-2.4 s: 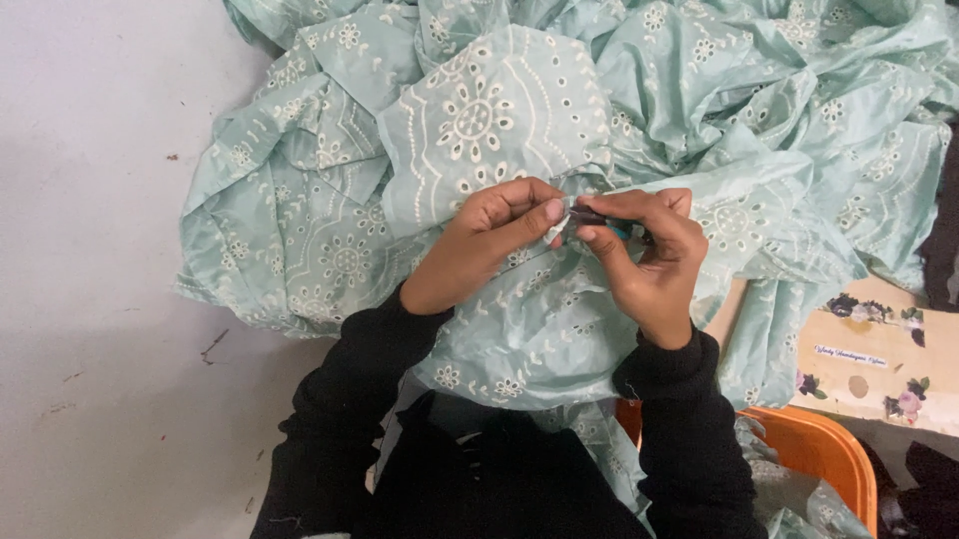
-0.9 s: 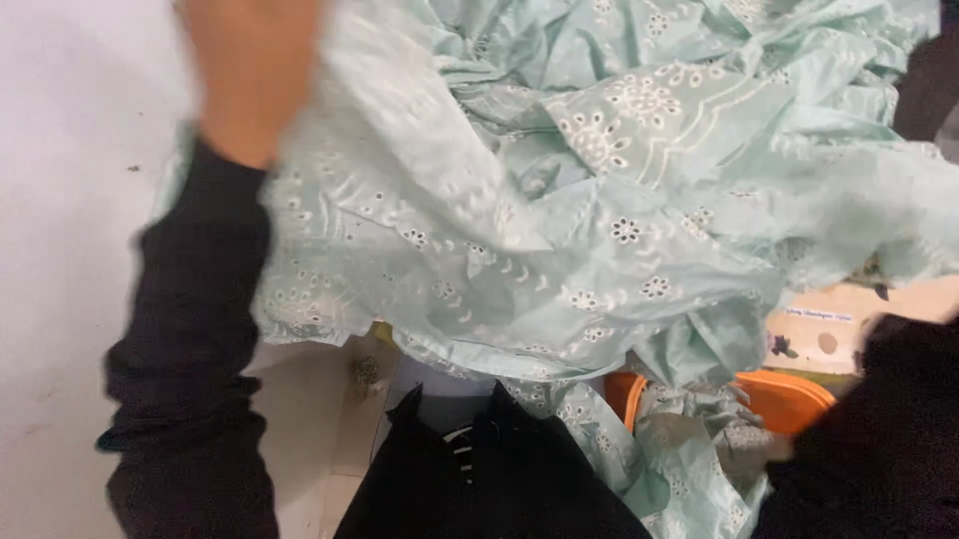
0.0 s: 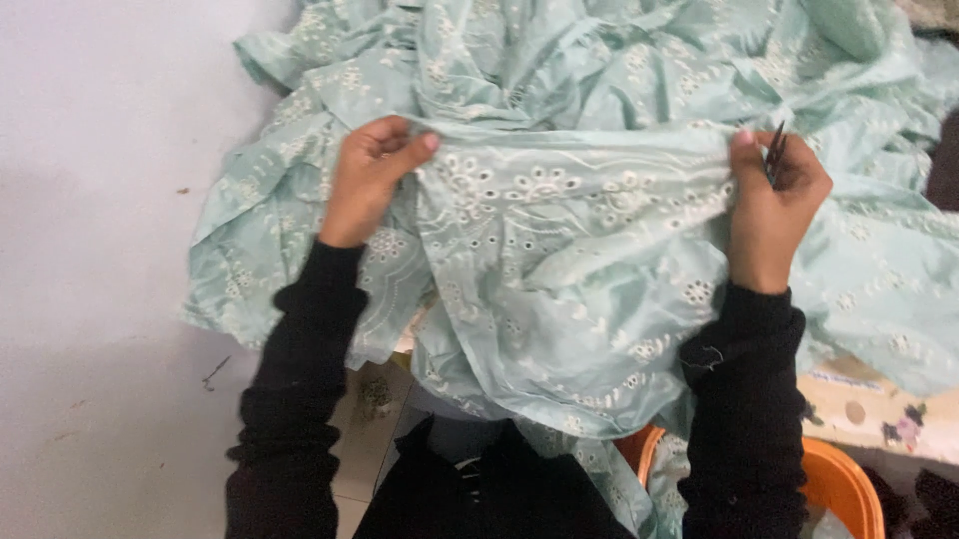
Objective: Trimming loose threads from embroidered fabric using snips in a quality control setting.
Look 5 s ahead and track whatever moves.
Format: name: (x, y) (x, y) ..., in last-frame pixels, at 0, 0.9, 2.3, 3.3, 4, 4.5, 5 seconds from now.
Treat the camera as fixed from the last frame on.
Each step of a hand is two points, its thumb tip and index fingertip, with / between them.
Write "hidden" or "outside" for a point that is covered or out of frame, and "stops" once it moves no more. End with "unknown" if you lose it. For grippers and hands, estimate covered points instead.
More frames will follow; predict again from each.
thread snips: (775, 153) (652, 241) (685, 428) hidden hidden (731, 531) (656, 476)
mint embroidered garment: (577, 269) (604, 309) (543, 294) hidden outside stops
mint embroidered garment: (285, 225) (285, 225) (285, 225) (285, 225) (285, 225) (285, 225) (474, 205)
left hand: (438, 145)/(428, 149) (589, 231)/(566, 207) unknown
right hand: (743, 135)/(740, 152) (590, 218)/(596, 214) (619, 445)/(657, 422) unknown

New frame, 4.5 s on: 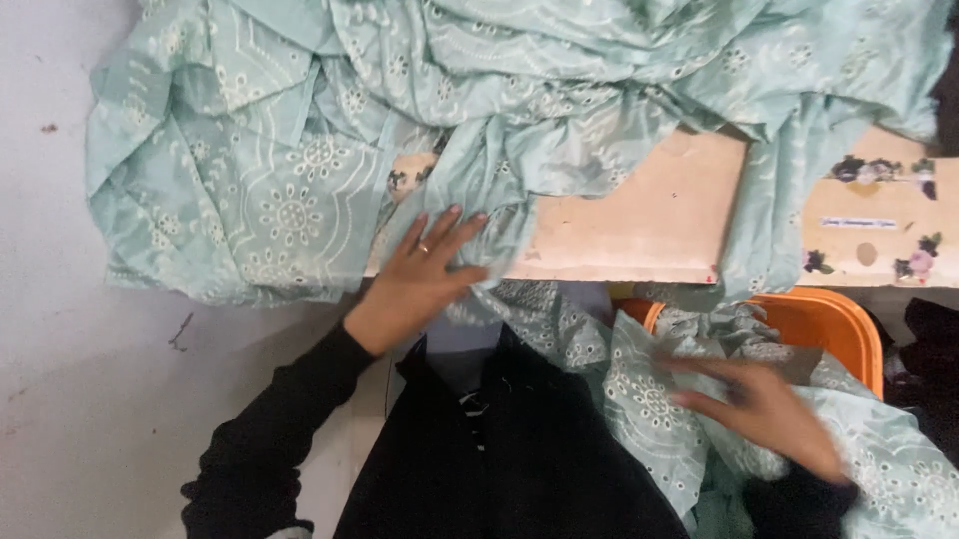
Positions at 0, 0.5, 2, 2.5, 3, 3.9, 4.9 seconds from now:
thread snips: (737, 394) (658, 353) hidden outside outside outside hidden
mint embroidered garment: (405, 135) (411, 71) outside outside outside outside outside
left hand: (453, 294)/(481, 277) (440, 64)/(432, 41) (568, 97)/outside (452, 43)/outside outside (469, 36)/(477, 12) outside
right hand: (671, 402)/(656, 361) (639, 379)/(635, 337) unknown

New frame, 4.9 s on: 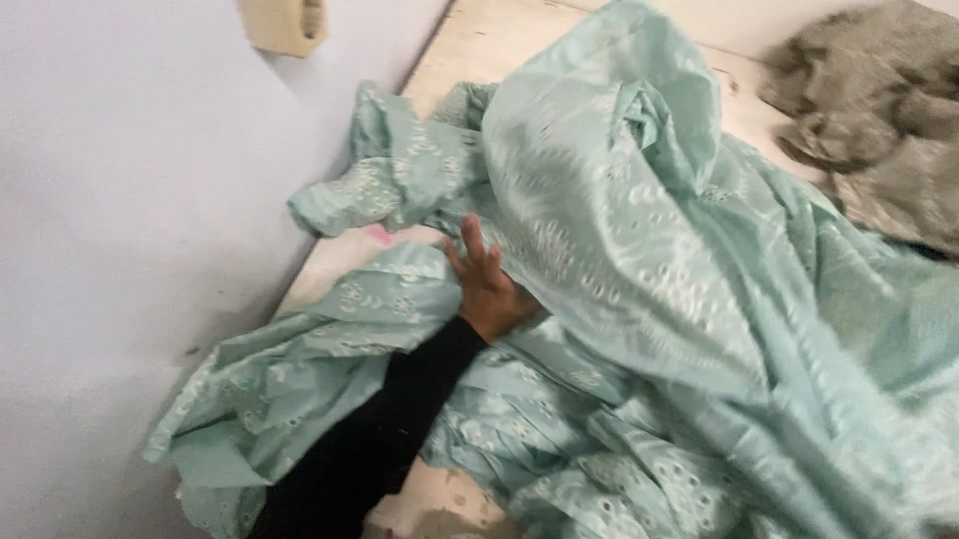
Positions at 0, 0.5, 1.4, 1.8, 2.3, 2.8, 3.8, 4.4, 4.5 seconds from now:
thread snips: hidden hidden outside outside outside outside hidden (748, 384) (759, 401)
mint embroidered garment: (629, 269) (645, 414) (644, 494) (639, 418) (673, 530) (586, 508) (614, 511) (650, 459) (646, 453)
left hand: (556, 294)/(504, 238) (589, 460)/(585, 422) outside (544, 533)/(559, 504) (620, 396)/(561, 283) (359, 512)/(340, 471) (527, 453)/(522, 396) (682, 428)/(655, 369) (664, 425)/(635, 368)
right hand: (892, 522)/(879, 489) outside outside outside outside outside outside/(803, 527) (688, 380)/(685, 352) (696, 390)/(692, 362)

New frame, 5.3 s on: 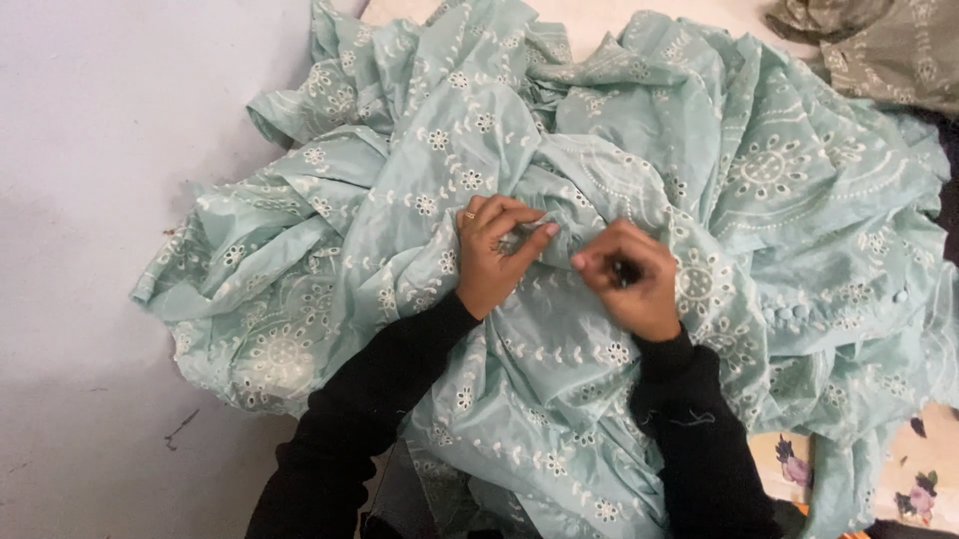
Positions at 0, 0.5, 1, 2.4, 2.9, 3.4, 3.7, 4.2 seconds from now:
thread snips: (623, 271) (566, 247) (559, 243) (604, 269) (635, 252) (605, 266) (607, 257) (593, 261)
left hand: (556, 227)/(548, 216) (546, 234)/(536, 231) (533, 231)/(536, 237) (578, 298)/(558, 253) (545, 244)/(540, 268) (552, 248)/(569, 241) (540, 243)/(555, 240) (544, 245)/(560, 245)
right hand: (564, 261)/(579, 265) (567, 246)/(567, 244) (567, 240)/(568, 242) (543, 278)/(573, 274) (592, 230)/(598, 252) (561, 252)/(566, 256) (567, 257)/(591, 232) (568, 255)/(574, 248)

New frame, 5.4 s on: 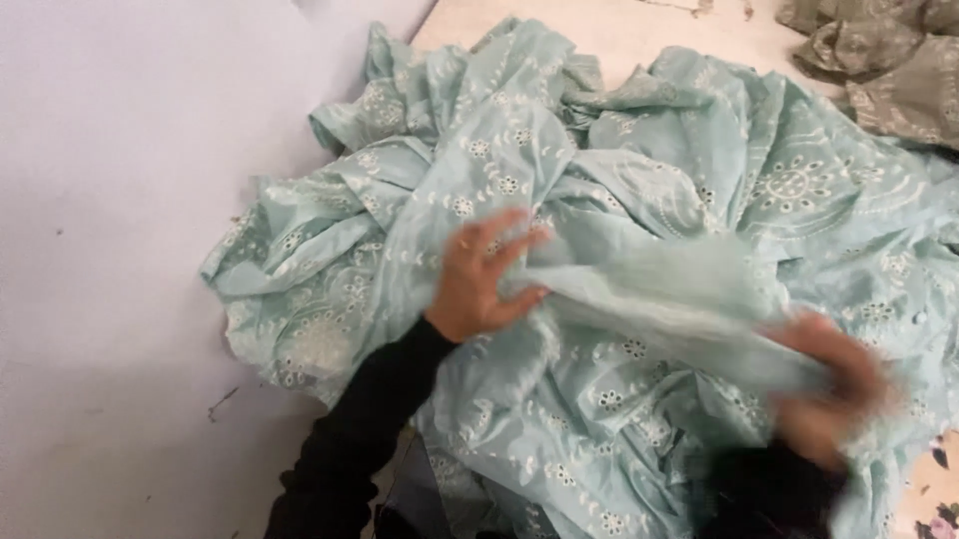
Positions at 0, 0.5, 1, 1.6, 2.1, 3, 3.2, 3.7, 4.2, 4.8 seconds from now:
thread snips: hidden hidden hidden (626, 224) (598, 300) (600, 299) (615, 300) (619, 305) (647, 281) (621, 292)
mint embroidered garment: (599, 292) (635, 333) (626, 324) (604, 307) (601, 268) (566, 279) (573, 278) (572, 280) (582, 283) (575, 279)
left hand: (546, 295)/(540, 229) (588, 403)/(554, 412) (535, 155)/(501, 144) (582, 373)/(585, 341) (551, 151)/(537, 125) (520, 228)/(489, 191) (554, 258)/(538, 218) (554, 226)/(533, 190) (575, 249)/(592, 244) (582, 247)/(577, 208)

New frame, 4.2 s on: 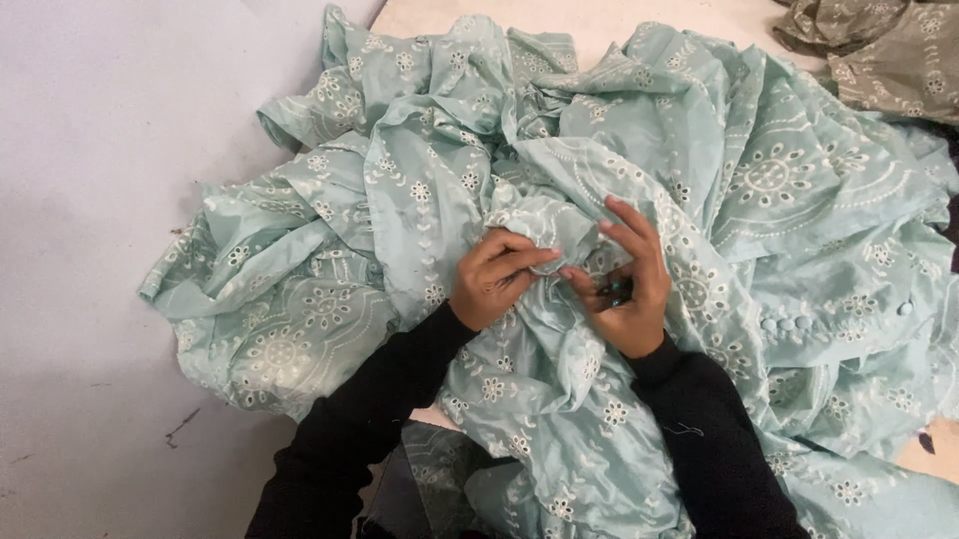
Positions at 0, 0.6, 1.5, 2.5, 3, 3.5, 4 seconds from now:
thread snips: (613, 290) (589, 299) (584, 270) (570, 266) (569, 268) (577, 303) (570, 281)
left hand: (539, 255)/(555, 250) (545, 253)/(538, 211) (541, 261)/(507, 189) (537, 262)/(497, 185) (540, 266)/(504, 193) (534, 272)/(536, 277) (536, 284)/(537, 293)
right hand: (569, 255)/(599, 224) (561, 275)/(560, 271) (561, 275)/(573, 253) (567, 268)/(577, 258) (569, 270)/(575, 263) (559, 297)/(566, 283) (571, 287)/(574, 277)

